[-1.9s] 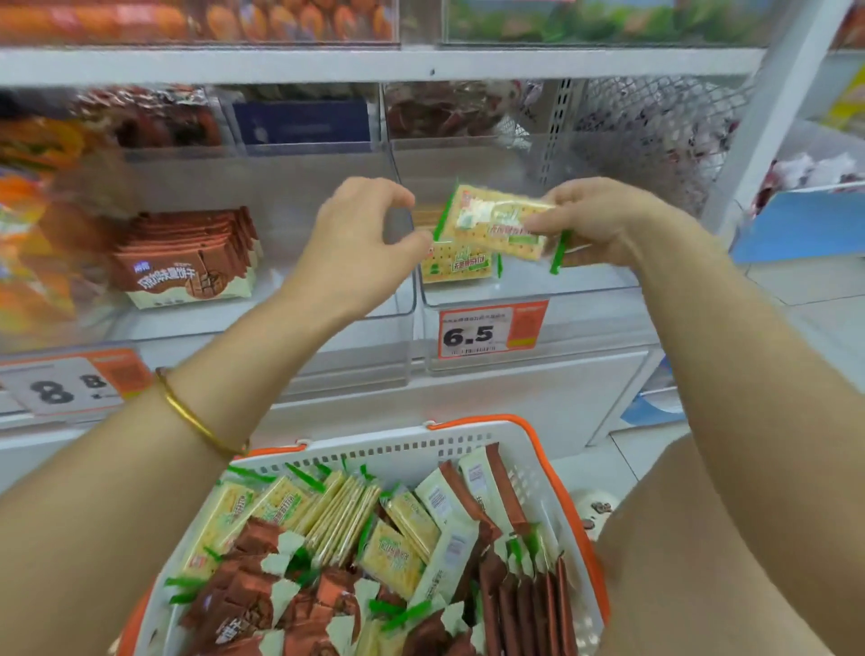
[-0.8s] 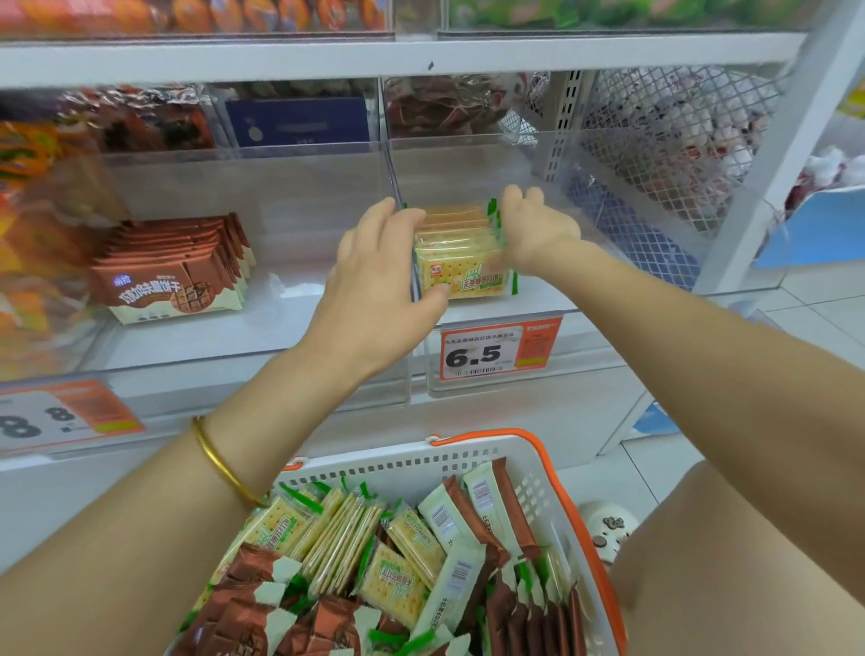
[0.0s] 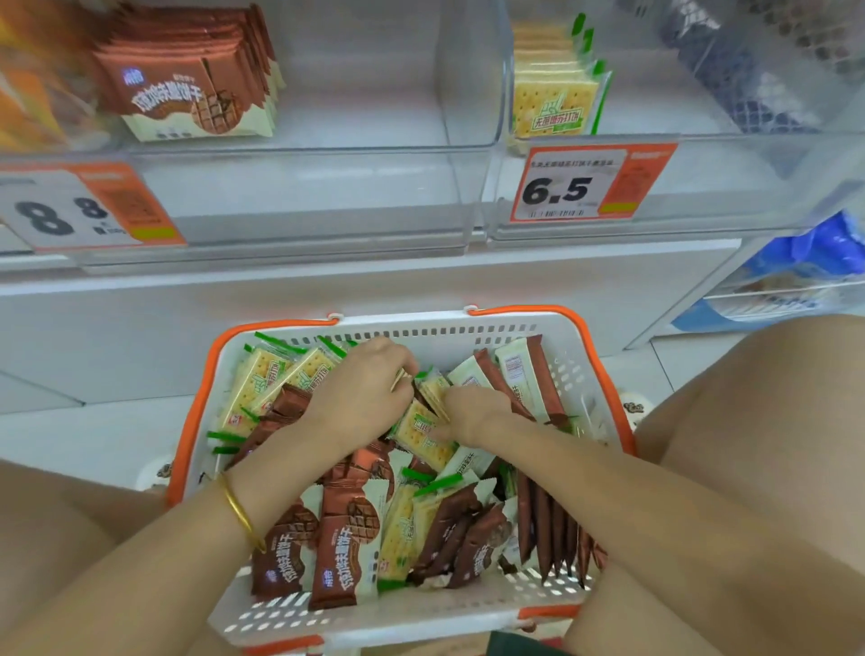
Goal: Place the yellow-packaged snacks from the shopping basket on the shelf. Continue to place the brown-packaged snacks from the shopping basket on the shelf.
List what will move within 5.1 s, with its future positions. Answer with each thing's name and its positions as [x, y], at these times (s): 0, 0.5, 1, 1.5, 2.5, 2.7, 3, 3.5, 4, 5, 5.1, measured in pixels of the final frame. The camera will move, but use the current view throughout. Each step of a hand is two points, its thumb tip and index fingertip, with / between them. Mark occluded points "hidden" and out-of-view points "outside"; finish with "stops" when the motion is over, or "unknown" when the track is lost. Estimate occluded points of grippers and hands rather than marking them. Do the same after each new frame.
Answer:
yellow cracker packet: [435, 392] [453, 360] [464, 357] [657, 29] [536, 116] [537, 115] [558, 109] stops
brown wafer packet: [469, 463] [469, 463] [469, 463] [469, 463] [469, 463] [469, 463] [469, 463] [469, 463] [483, 414] [287, 357] [236, 330]
left hand: [405, 370]/[417, 360] [461, 404]/[449, 340] [423, 345]/[432, 327] [556, 51]/outside [533, 104]/[530, 17] [534, 104]/[531, 14] [540, 93]/[533, 12] [423, 386]/[442, 356] [426, 378]/[427, 363] [285, 334]/[322, 318] [249, 293]/[290, 283]
right hand: [426, 429]/[456, 416] [441, 360]/[435, 366] [485, 352]/[491, 328] [667, 28]/[698, 2] [544, 131]/[596, 44] [544, 138]/[594, 56] [570, 104]/[620, 22] [519, 394]/[505, 390] [474, 390]/[481, 371] [328, 324]/[317, 290] [288, 286]/[286, 251]

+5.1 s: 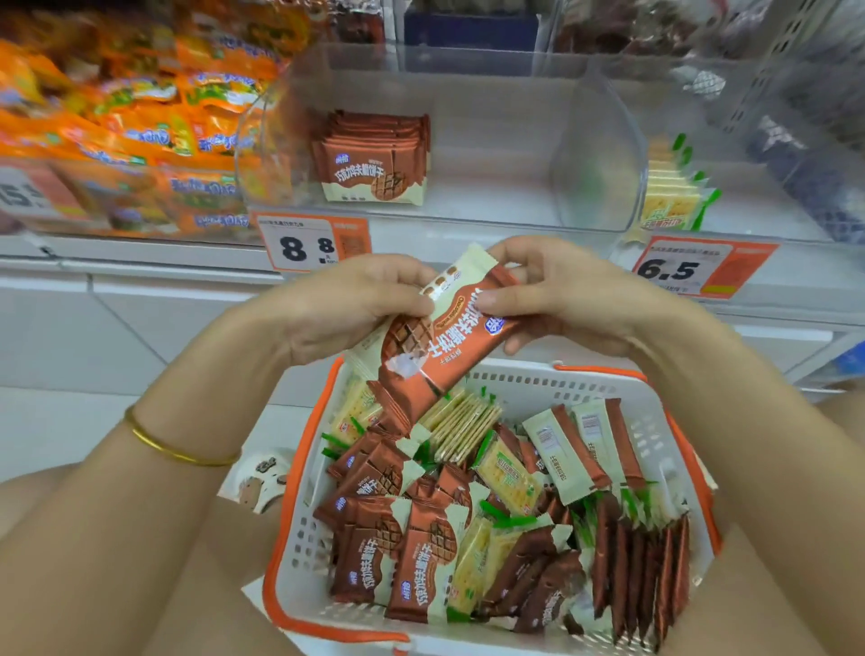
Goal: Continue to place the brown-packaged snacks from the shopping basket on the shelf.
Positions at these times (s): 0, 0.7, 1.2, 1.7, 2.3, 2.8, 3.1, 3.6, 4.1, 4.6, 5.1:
yellow cracker packet: [507, 475] [507, 475] [507, 475] [507, 475] [488, 467] [509, 413] [507, 406] [774, 242] [652, 215] [639, 227] [674, 215]
brown wafer packet: [432, 338] [375, 153] [362, 179] [371, 180] stops
left hand: [433, 315]/[459, 312] [353, 172]/[343, 202] [357, 186]/[356, 220] [355, 197]/[360, 196] [439, 388]/[445, 385] [510, 445]/[502, 399] [481, 417]/[502, 400] [590, 223]/[601, 188] [676, 234]/[662, 149] [669, 239]/[663, 152] [528, 416]/[540, 400]
right hand: [472, 312]/[470, 289] [394, 151]/[397, 130] [386, 171]/[400, 126] [390, 124]/[413, 89] [470, 492]/[499, 450] [508, 370]/[529, 384] [536, 363]/[525, 373] [829, 239]/[810, 232] [677, 220]/[692, 197] [668, 228]/[704, 175] [611, 387]/[617, 383]

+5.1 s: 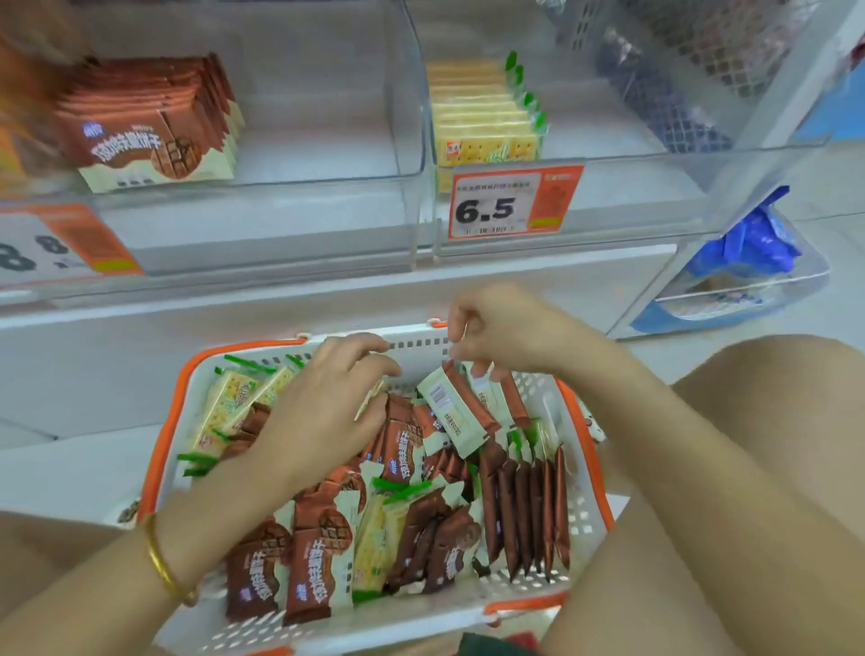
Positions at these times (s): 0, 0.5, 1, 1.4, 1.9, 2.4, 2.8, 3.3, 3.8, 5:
brown wafer packet: [491, 503] [488, 503] [431, 418] [301, 364] [106, 135] [125, 151] [121, 151] [121, 151] [121, 151] hidden
brown wafer packet: [254, 421] [254, 421] [254, 421] [254, 421] [254, 421] [254, 421] [254, 421] [251, 438] [259, 405] [138, 163]
left hand: [379, 394]/[392, 373] [390, 410]/[403, 396] [408, 403]/[417, 397] [273, 334]/[290, 324] [50, 201]/[82, 191] [57, 197]/[87, 191] [5, 192]/[31, 171] [201, 380]/[213, 372] [218, 379]/[225, 358] [51, 198]/[68, 191]
right hand: [455, 347]/[458, 342] [498, 446]/[476, 458] [447, 361]/[443, 367] [333, 358]/[338, 333] [142, 136]/[151, 107] [158, 149]/[166, 83] [102, 92]/[106, 30] [264, 434]/[278, 415] [276, 372]/[282, 376] [145, 147]/[158, 105]

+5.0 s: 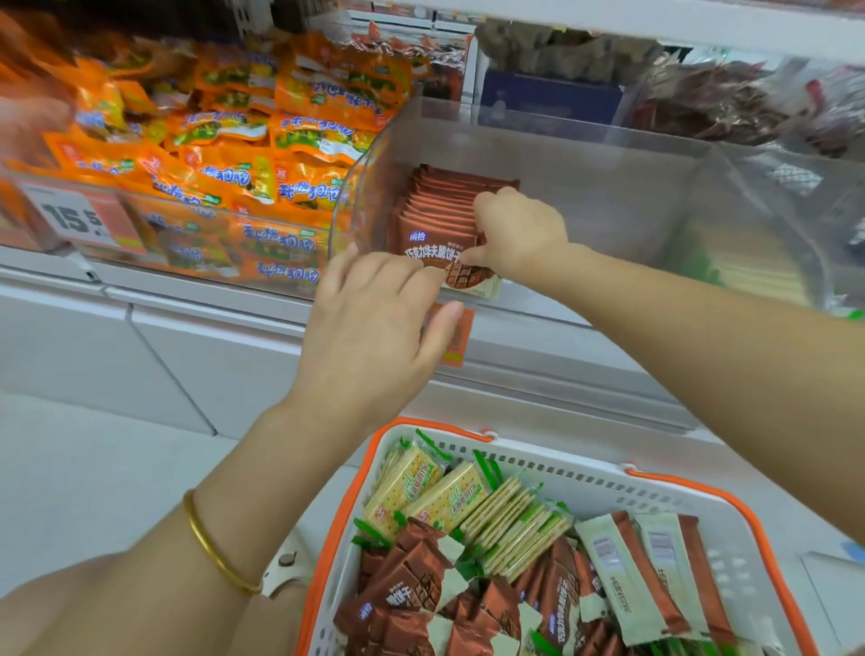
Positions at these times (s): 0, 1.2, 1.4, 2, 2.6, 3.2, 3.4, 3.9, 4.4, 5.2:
brown wafer packet: [404, 590] [394, 587] [402, 582] [531, 368] [446, 258] [454, 268] [454, 268] [454, 268] [454, 268] hidden
brown wafer packet: hidden hidden hidden [412, 576] [412, 576] [412, 576] [412, 576] [413, 577] [512, 445] [438, 264]
left hand: [452, 300]/[432, 284] [426, 462]/[427, 445] [433, 474]/[431, 452] [477, 304]/[476, 275] [445, 291]/[433, 298] [445, 307]/[443, 280] [433, 438]/[430, 425] [426, 504]/[415, 483] [482, 432]/[479, 401] [449, 316]/[431, 286]
right hand: [459, 247]/[481, 218] [408, 566]/[416, 538] [426, 556]/[433, 545] [558, 342]/[570, 319] [462, 245]/[479, 217] [481, 220]/[512, 178] [477, 403]/[489, 389] [422, 558]/[442, 544] [528, 443]/[528, 405] [459, 258]/[481, 232]

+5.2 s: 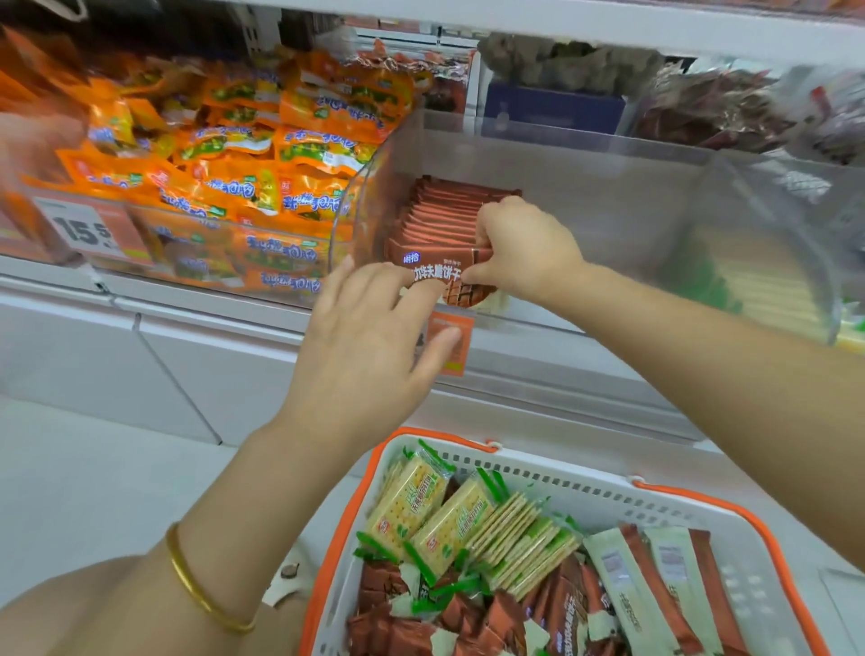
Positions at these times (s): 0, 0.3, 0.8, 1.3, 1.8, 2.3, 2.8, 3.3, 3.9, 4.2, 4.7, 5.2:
brown wafer packet: [439, 273] [440, 278] [452, 281] [454, 286] [454, 286] [454, 286] hidden hidden hidden hidden hidden hidden
brown wafer packet: [508, 619] [508, 619] [508, 619] [508, 619] [493, 637] [554, 532] [489, 253] [439, 279] [437, 276] [448, 285] stops
brown wafer packet: outside outside outside outside outside outside outside outside outside outside outside [537, 655]
left hand: [449, 325]/[432, 295] [445, 330]/[431, 295] [444, 331]/[436, 287] [457, 518]/[463, 506] [477, 525]/[481, 508] [520, 491]/[508, 496] [459, 305]/[439, 291] [462, 319]/[442, 311] [458, 320]/[440, 305] [459, 353]/[456, 320] [491, 576]/[480, 555] [518, 587]/[497, 523]
right hand: [461, 267]/[482, 241] [457, 275]/[478, 232] [466, 257]/[498, 207] [501, 611]/[488, 594] [514, 623]/[504, 601] [578, 504]/[569, 472] [497, 257]/[507, 242] [436, 281]/[468, 251] [432, 289]/[470, 227] [468, 257]/[515, 220] outside/[520, 646] [537, 617]/[546, 582]

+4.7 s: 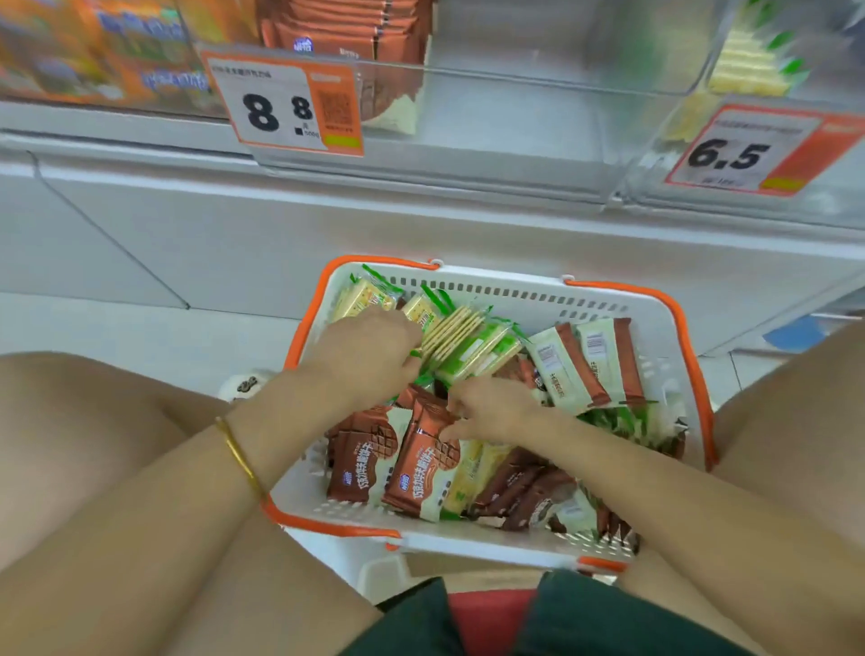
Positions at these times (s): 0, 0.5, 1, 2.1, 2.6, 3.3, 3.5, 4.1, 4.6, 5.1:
brown wafer packet: [426, 457] [452, 391] [450, 126] [331, 62] [342, 69] [342, 69] [342, 69] [342, 69] [342, 69] hidden
brown wafer packet: [566, 368] [566, 368] [566, 368] [566, 368] [566, 368] [552, 370] [567, 349] [474, 228] outside [334, 64]
left hand: [420, 348]/[414, 339] [443, 353]/[429, 314] [405, 125]/[394, 57] [332, 97]/[325, 71] [444, 261]/[459, 250] [483, 341]/[493, 330] [525, 351]/[535, 310] [426, 213]/[447, 209] [269, 21]/[272, 11] [307, 86]/[295, 69]
right hand: [438, 433]/[460, 411] [464, 378]/[472, 354] [458, 122]/[468, 82] [333, 67]/[365, 6] [515, 270]/[522, 264] [548, 370]/[567, 371] [556, 336]/[561, 337] [519, 230]/[527, 235] outside [349, 64]/[366, 26]

